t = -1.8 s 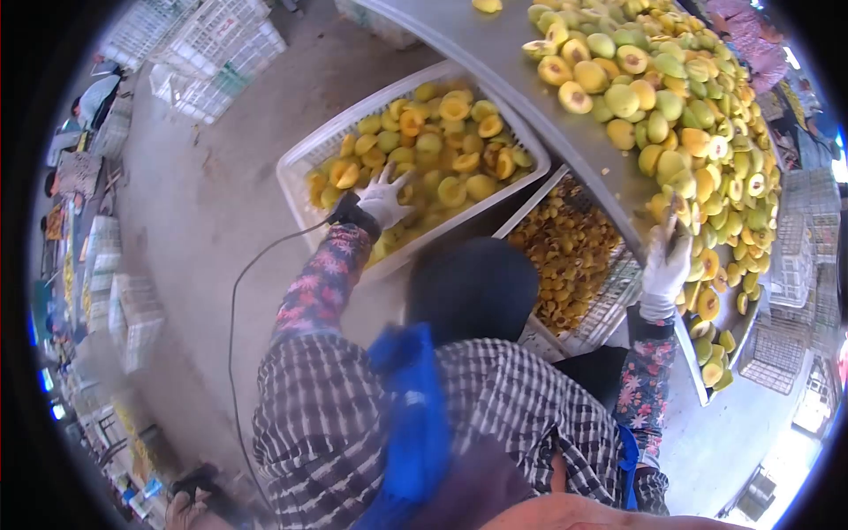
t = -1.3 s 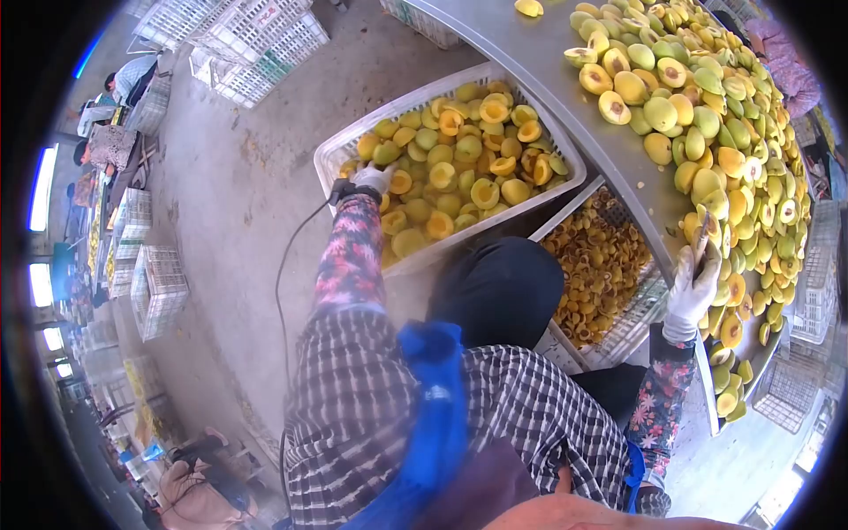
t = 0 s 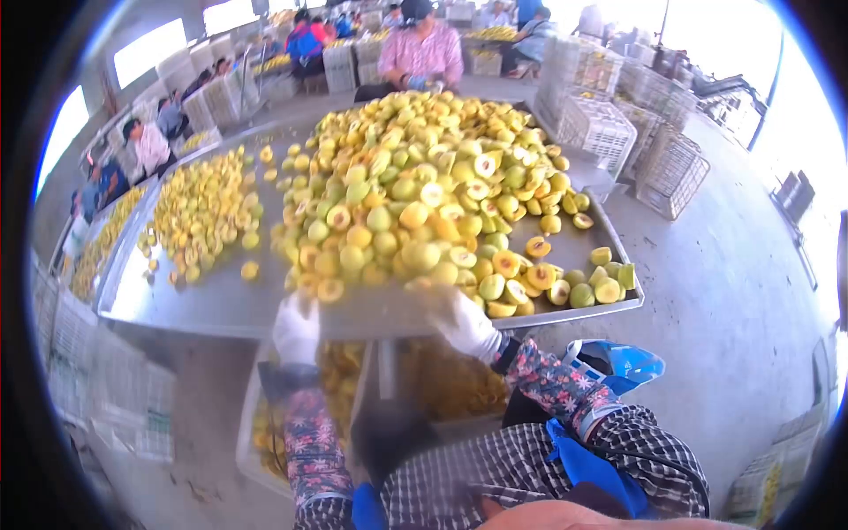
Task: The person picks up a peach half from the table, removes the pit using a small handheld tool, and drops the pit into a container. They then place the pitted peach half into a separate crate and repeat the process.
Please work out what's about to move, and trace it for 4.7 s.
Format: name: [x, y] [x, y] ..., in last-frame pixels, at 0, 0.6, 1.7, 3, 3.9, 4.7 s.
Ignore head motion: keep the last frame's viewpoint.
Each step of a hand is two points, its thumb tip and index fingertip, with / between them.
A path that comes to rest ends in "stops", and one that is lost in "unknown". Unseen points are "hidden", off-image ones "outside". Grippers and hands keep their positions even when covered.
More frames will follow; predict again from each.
small pitting tool: [427, 294] [485, 357] [499, 350] [484, 385] [496, 385] [489, 354]
peach half: hidden hidden [447, 356] [477, 365] hidden hidden
peach half: hidden hidden [482, 317] [482, 317] [471, 302] [464, 365]
left hand: [313, 300]/[302, 294] [374, 281]/[367, 270] [414, 342]/[436, 335] [460, 338]/[478, 341] [487, 312]/[457, 304] [432, 348]/[455, 341]
right hand: [433, 317]/[434, 286] [494, 380]/[485, 355] [496, 372]/[498, 350] [490, 394]/[480, 394] [503, 403]/[496, 381] [484, 369]/[486, 344]

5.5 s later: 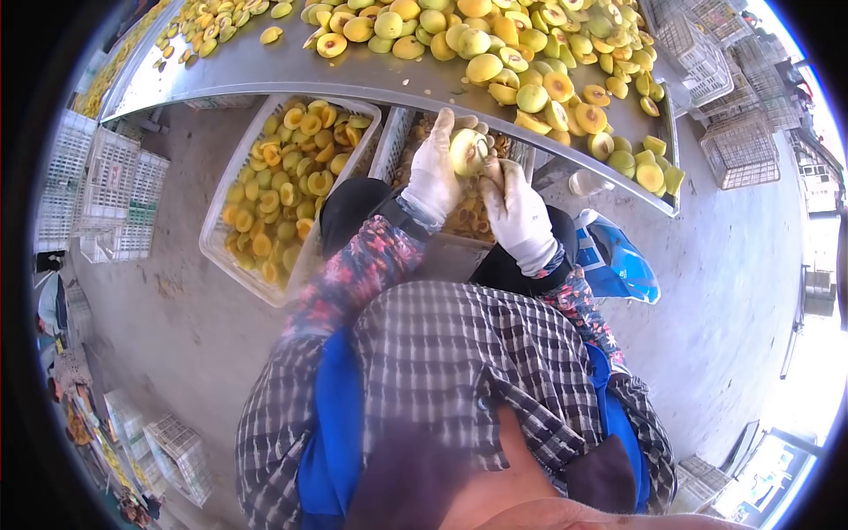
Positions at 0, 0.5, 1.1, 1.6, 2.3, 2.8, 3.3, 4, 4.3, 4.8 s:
small pitting tool: [490, 164] [478, 177] [474, 187] [486, 175] [471, 188] [489, 183] [481, 180] [494, 186] [490, 187] [492, 176]
peach half: [466, 151] [465, 162] [463, 166] [478, 156] [468, 163] [489, 162] [483, 165] hidden hidden hidden
peach half: [484, 68] [484, 68] [484, 68] [484, 68] [484, 68] [484, 68] [484, 68] [484, 68] [490, 60] [495, 48]
left hand: [446, 112]/[469, 122] [450, 120]/[468, 134] [449, 129]/[466, 142] [453, 121]/[476, 130] [455, 133]/[473, 145] [487, 141]/[493, 143] [478, 124]/[490, 143] [429, 87]/[424, 68] [505, 70]/[495, 50] [520, 77]/[506, 45]
right hand: [488, 185]/[495, 166] [476, 201]/[487, 185] [476, 211]/[482, 190] [480, 197]/[490, 179] [469, 212]/[476, 189] [487, 197]/[483, 187] [492, 185]/[473, 204] [496, 206]/[496, 187] [492, 215]/[498, 174] [495, 203]/[494, 173]

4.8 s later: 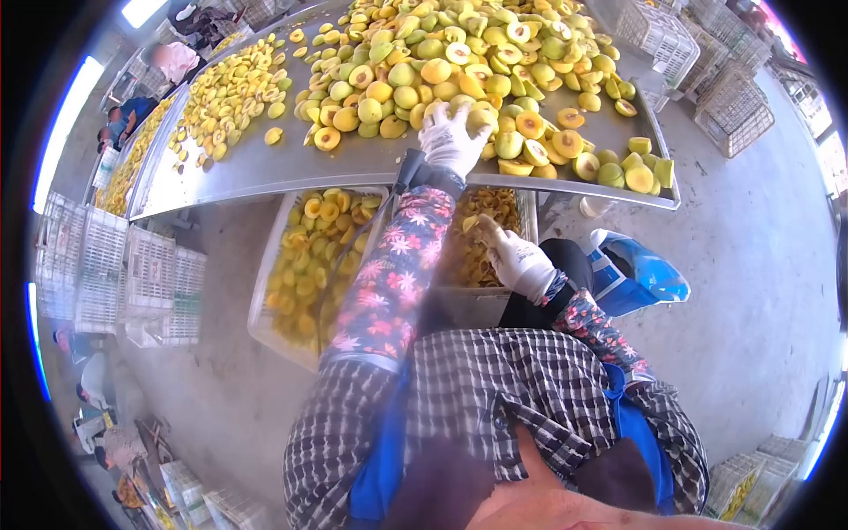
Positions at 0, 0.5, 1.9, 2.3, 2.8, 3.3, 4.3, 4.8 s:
small pitting tool: [485, 228] [505, 217] [481, 223] [478, 226] [488, 232] [507, 236] [484, 194] [549, 161]
peach half: [460, 109] [443, 122] [469, 206] [472, 206] [478, 204] hidden hidden hidden
peach half: hidden hidden [447, 164] [447, 164] [447, 164] [447, 164] [464, 181] [536, 170]
left hand: [488, 130]/[466, 105] [425, 116]/[441, 113] [450, 179]/[467, 184] [454, 179]/[474, 187] [470, 178]/[481, 186] [356, 189]/[340, 184] [434, 156]/[463, 156] [514, 152]/[524, 135]
right hand: [494, 251]/[486, 225] [506, 233]/[502, 207] [481, 237]/[486, 215] [484, 230]/[464, 235] [500, 223]/[485, 244] [508, 254]/[508, 249] [488, 212]/[492, 192] [525, 187]/[549, 162]

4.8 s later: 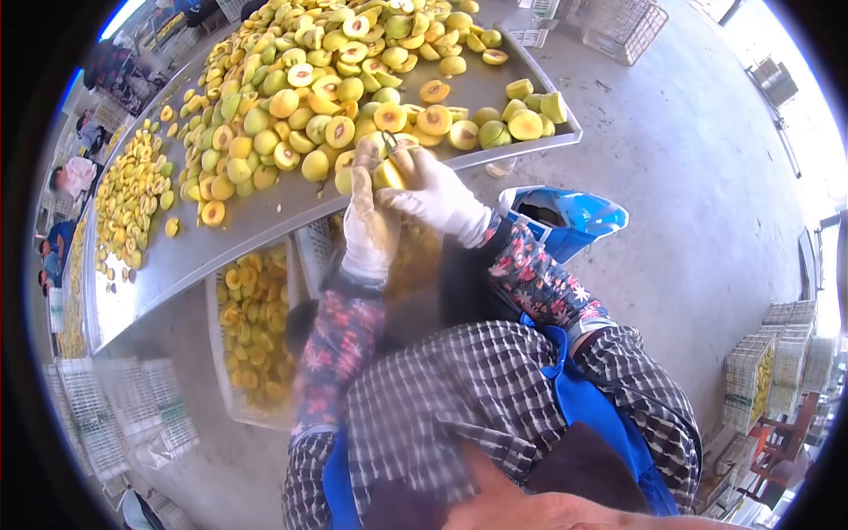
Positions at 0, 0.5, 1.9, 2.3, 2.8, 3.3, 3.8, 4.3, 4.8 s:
small pitting tool: [400, 159] [518, 37] [538, 129] [429, 187] [343, 227] [344, 253] [366, 257] [390, 261] [388, 244]
peach half: hidden hidden hidden [319, 152] [316, 219] [340, 229] [349, 216] hidden hidden
left hand: [355, 170]/[367, 142] [441, 160]/[441, 132] [403, 153]/[400, 133] [308, 173]/[308, 136] [277, 218]/[307, 194] [309, 211]/[336, 205] [326, 206]/[339, 202] [259, 228]/[243, 223] [256, 216]/[252, 195]
right hand: [381, 200]/[404, 159] [518, 75]/[525, 54] [533, 141]/[532, 118] [426, 204]/[423, 181] [358, 249]/[355, 229] [352, 257]/[348, 271] [378, 244]/[369, 269] [401, 273]/[389, 246] [401, 261]/[382, 233]

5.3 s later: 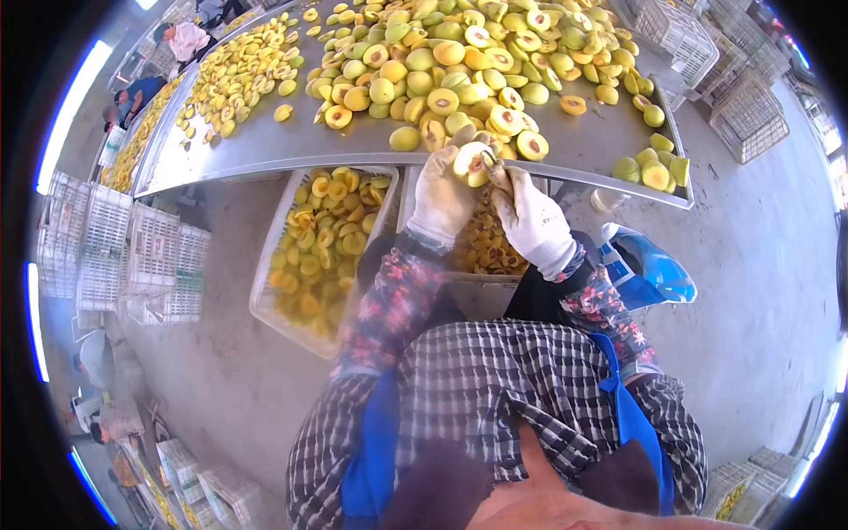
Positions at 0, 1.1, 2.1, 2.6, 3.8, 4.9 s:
small pitting tool: [498, 175] [495, 204] [506, 234] [511, 210] [488, 212] [507, 237]
peach half: [473, 163] [490, 179] hidden hidden hidden hidden
peach half: [433, 134] [433, 134] [417, 131] [409, 130] [485, 192] hidden
left hand: [450, 145]/[471, 129] [478, 140]/[494, 153] [431, 139]/[436, 117] [406, 124]/[414, 112] [477, 163]/[497, 172] [418, 136]/[399, 118]
right hand: [502, 197]/[506, 174] [502, 208]/[487, 220] [512, 254]/[511, 227] [516, 226]/[517, 201] [488, 226]/[482, 200] [509, 251]/[510, 232]

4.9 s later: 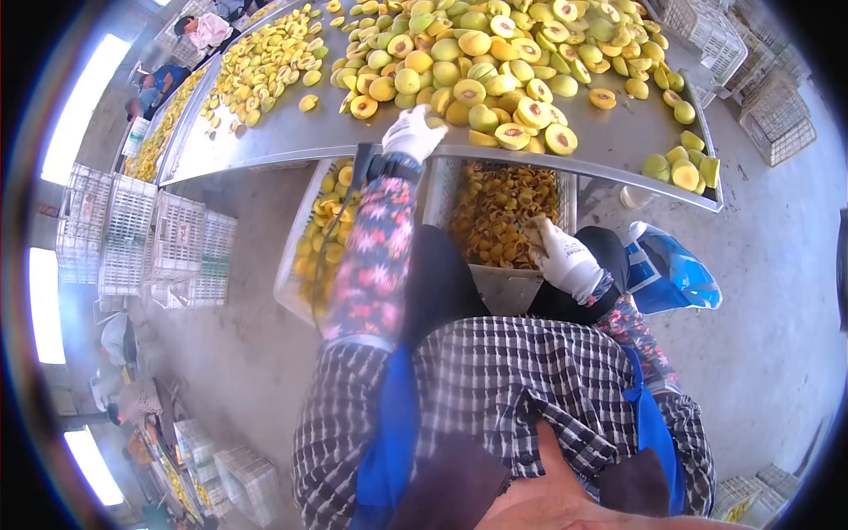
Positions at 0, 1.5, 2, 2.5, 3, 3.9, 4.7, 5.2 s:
small pitting tool: [533, 233] [508, 212] [532, 213] [544, 216] [560, 193] [516, 204] [514, 219] [545, 222]
peach half: [432, 122] [504, 190] [447, 172] hidden hidden hidden hidden hidden
peach half: [513, 135] [513, 135] [513, 135] [516, 135] [491, 147] [506, 183] [510, 197] hidden
left hand: [443, 127]/[424, 109] [489, 152]/[511, 169] [440, 147]/[442, 147] [528, 138]/[495, 125] [485, 141]/[491, 130] [478, 148]/[519, 164] [485, 144]/[520, 180] [408, 138]/[388, 135]
right hand: [534, 247]/[536, 228] [514, 235]/[503, 218] [538, 227]/[522, 233] [546, 239]/[543, 224] [558, 211]/[558, 193] [521, 227]/[531, 213] [527, 220]/[514, 245] [545, 239]/[546, 210]

